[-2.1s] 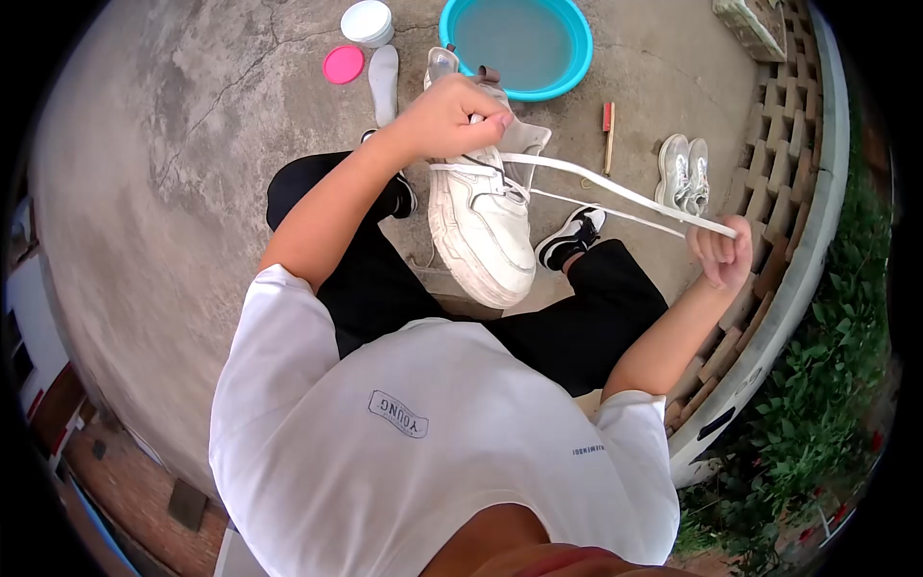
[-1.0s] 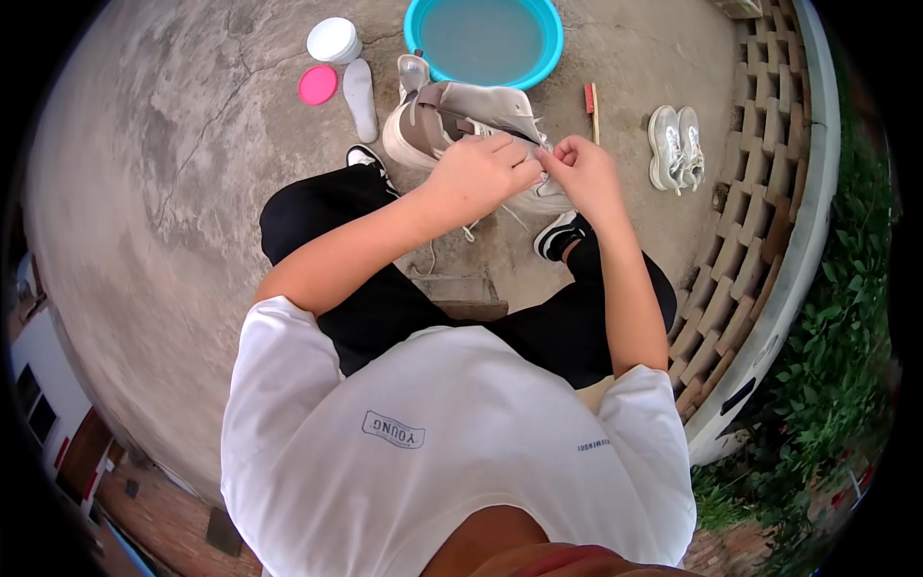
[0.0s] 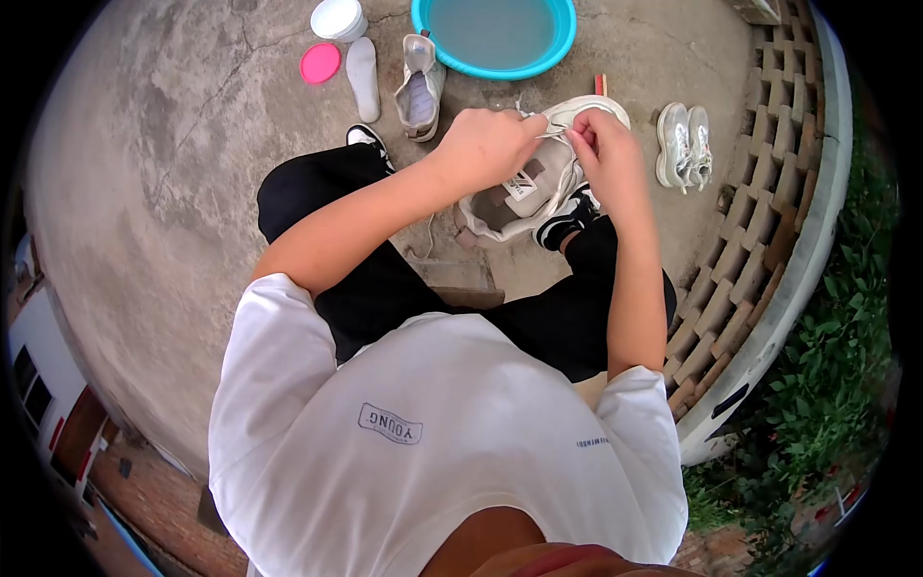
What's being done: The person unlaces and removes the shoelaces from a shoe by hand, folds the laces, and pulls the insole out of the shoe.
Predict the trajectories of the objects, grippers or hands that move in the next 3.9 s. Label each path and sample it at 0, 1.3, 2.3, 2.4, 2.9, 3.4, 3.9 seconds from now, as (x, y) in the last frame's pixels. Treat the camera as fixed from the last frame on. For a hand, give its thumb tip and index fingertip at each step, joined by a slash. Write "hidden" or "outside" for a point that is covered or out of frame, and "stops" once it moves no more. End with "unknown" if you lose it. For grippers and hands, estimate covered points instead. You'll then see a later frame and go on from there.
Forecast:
white sneaker: (541, 170) (518, 157) (508, 135) (498, 127) (510, 132) (479, 105) (464, 105)
white shoelace: (555, 133) (556, 130) (552, 145) (579, 143) (616, 127) (542, 134) (510, 144)
left hand: (535, 145)/(525, 131) (526, 118)/(506, 110) (509, 93)/(490, 86) (493, 76)/(486, 69) (511, 91)/(501, 84) (471, 75)/(458, 70) (447, 53)/(448, 52)
right hand: (570, 136)/(582, 133) (579, 132)/(585, 158) (582, 197)/(596, 217) (659, 234)/(656, 241) (741, 189)/(715, 228) (599, 200)/(592, 217) (556, 281)/(571, 283)

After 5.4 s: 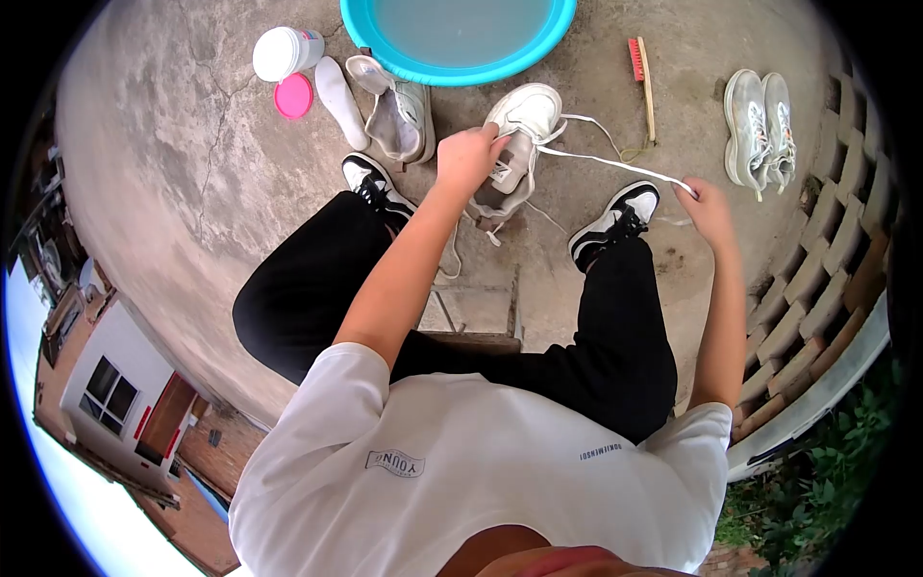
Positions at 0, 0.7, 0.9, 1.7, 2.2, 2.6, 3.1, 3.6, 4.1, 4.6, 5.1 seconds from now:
white sneaker: (516, 144) (530, 138) (533, 130) (533, 141) (529, 142) (532, 143) (532, 143) (546, 145) (556, 140) (546, 134) (558, 142)
white shoelace: (598, 160) (589, 136) (589, 136) (578, 121) (563, 117) (557, 119) (553, 125) (551, 133) (540, 145) (517, 132) (575, 125)
left hand: (506, 138)/(488, 142) (524, 149)/(527, 141) (533, 145)/(535, 135) (535, 135)/(530, 130) (531, 135)/(529, 125) (514, 128)/(504, 127) (514, 132)/(517, 141) (519, 122)/(521, 147) (500, 155)/(510, 167) (437, 128)/(448, 144) (560, 143)/(559, 137)
right hand: (670, 187)/(681, 197) (527, 164)/(544, 167) (542, 165)/(553, 161) (547, 143)/(559, 129) (544, 156)/(553, 148) (549, 153)/(559, 145) (554, 154)/(563, 147) (572, 152)/(580, 147) (584, 146)/(591, 141) (574, 142)/(580, 135) (574, 151)/(580, 143)

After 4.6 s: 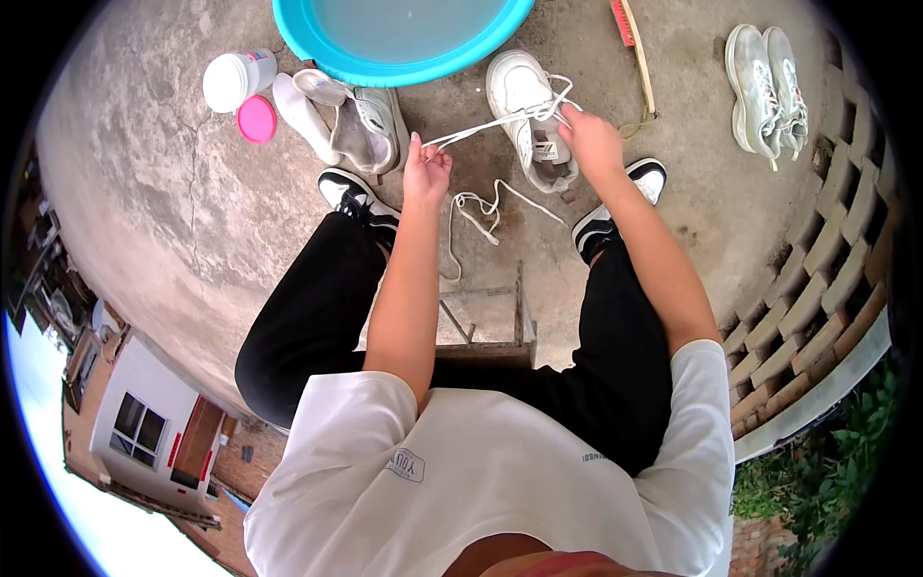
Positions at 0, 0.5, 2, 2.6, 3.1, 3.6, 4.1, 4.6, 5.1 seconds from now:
white sneaker: (531, 121) (546, 128) (558, 133) (540, 141) (546, 123) (553, 125) (554, 130) (562, 132) (562, 136)
white shoelace: (498, 123) (563, 106) (570, 116) (554, 121) (552, 114) (541, 115) (499, 131) (508, 125) (492, 138)
left hand: (407, 132)/(422, 148) (548, 129)/(545, 123) (550, 136)/(548, 127) (528, 145)/(516, 154) (553, 130)/(538, 139) (527, 125)/(526, 139) (555, 160)/(542, 137) (553, 134)/(541, 124) (544, 125)/(536, 120)
right hand: (564, 127)/(569, 117) (566, 136)/(571, 126) (580, 138)/(587, 127) (569, 148)/(577, 135) (571, 129)/(568, 105) (590, 122)/(583, 105) (573, 135)/(579, 118) (578, 127)/(578, 119) (597, 140)/(598, 140)

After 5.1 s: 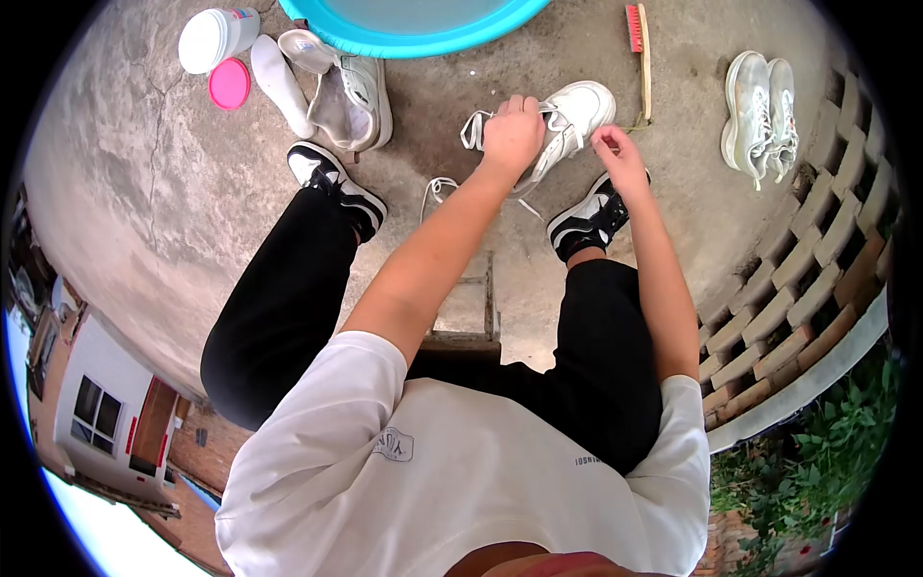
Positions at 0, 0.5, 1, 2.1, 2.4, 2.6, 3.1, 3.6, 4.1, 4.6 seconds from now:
white sneaker: (557, 130) (565, 128) (571, 132) (573, 134) (574, 136) (572, 130) (571, 133) (588, 167) stops
white shoelace: (483, 124) (497, 121) (504, 116) (585, 127) (586, 133) (622, 165) (634, 142) (598, 157) (599, 145) (598, 148)
left hand: (539, 117)/(531, 111) (557, 134)/(544, 126) (563, 128)/(552, 121) (568, 131)/(557, 124) (569, 131)/(557, 126) (563, 124)/(551, 120) (565, 130)/(554, 125) (579, 159)/(571, 149) (586, 166)/(584, 150) (589, 162)/(590, 147)
right hand: (591, 139)/(591, 138) (564, 133)/(572, 109) (587, 129)/(590, 124) (615, 145)/(628, 130) (603, 151)/(607, 141) (679, 220)/(682, 213) (582, 126)/(584, 117) (607, 185)/(615, 184) (592, 168)/(603, 164) (594, 165)/(604, 168)

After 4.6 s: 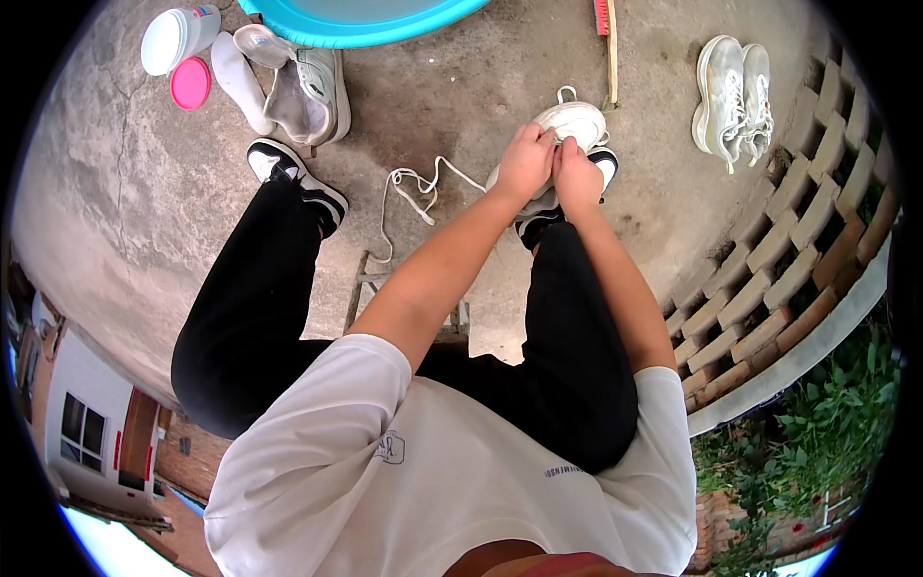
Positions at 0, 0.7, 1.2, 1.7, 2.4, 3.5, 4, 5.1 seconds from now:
white sneaker: (555, 156) (551, 157) (529, 121) (529, 106) (527, 96) (534, 113) (544, 117) (542, 109)
white shoelace: (562, 133) (556, 138) (572, 130) (675, 196) (555, 92) (643, 335) (582, 198) (558, 110)
left hand: (552, 147)/(553, 132) (547, 149)/(553, 136) (508, 108)/(505, 103) (522, 113)/(512, 94) (539, 123)/(543, 84) (559, 123)/(542, 62) (553, 101)/(551, 62) (547, 96)/(540, 92)
right hand: (558, 150)/(568, 153) (550, 156)/(556, 156) (574, 186)/(582, 187) (863, 401)/(876, 373) (551, 89)/(554, 97) outside (714, 354)/(696, 355) (569, 95)/(571, 87)

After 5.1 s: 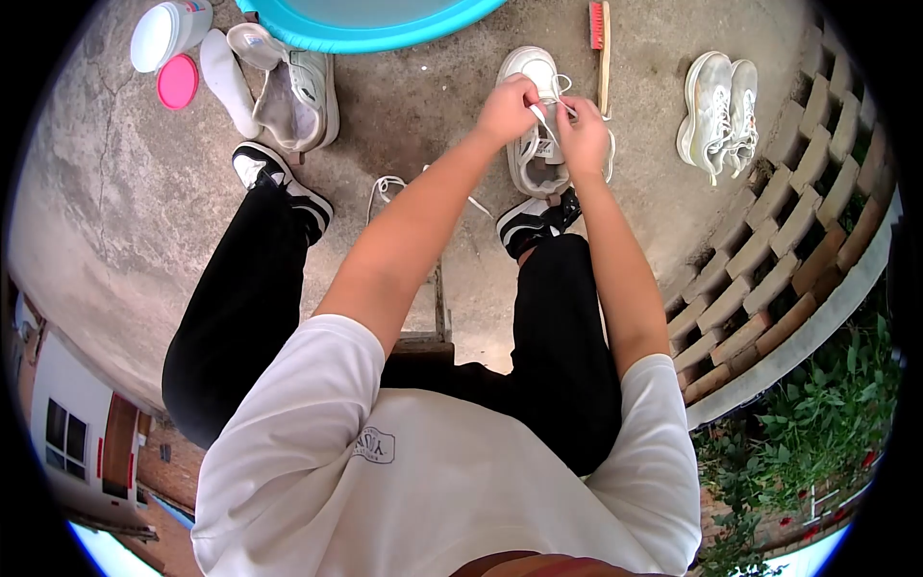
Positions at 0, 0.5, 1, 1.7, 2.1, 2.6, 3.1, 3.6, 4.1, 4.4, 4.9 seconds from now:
white shoelace: (549, 123) (545, 120) (635, 211) (460, 448) (397, 427) (365, 320) (317, 463) (219, 436) (122, 316) (181, 486) outside
white shoelace: (389, 189) (389, 189) (389, 189) (389, 189) (389, 189) (389, 189) (389, 189) (404, 195) (401, 196) (358, 341) outside
left hand: (539, 109)/(532, 105) (506, 124)/(497, 120) (304, 182)/(346, 185) (52, 338)/(67, 359) (54, 302)/(60, 293) (81, 315)/(82, 316) (188, 422)/(145, 346) (73, 483)/(107, 505) unknown
right hand: (561, 109)/(564, 101) (580, 104)/(585, 102) (776, 300)/(760, 309) (762, 387)/(754, 393) (749, 449)/(723, 454) (761, 333)/(749, 348) (443, 524)/(399, 509) (459, 203)/(474, 196) (448, 194)/(456, 191) (409, 372)/(418, 359) outside

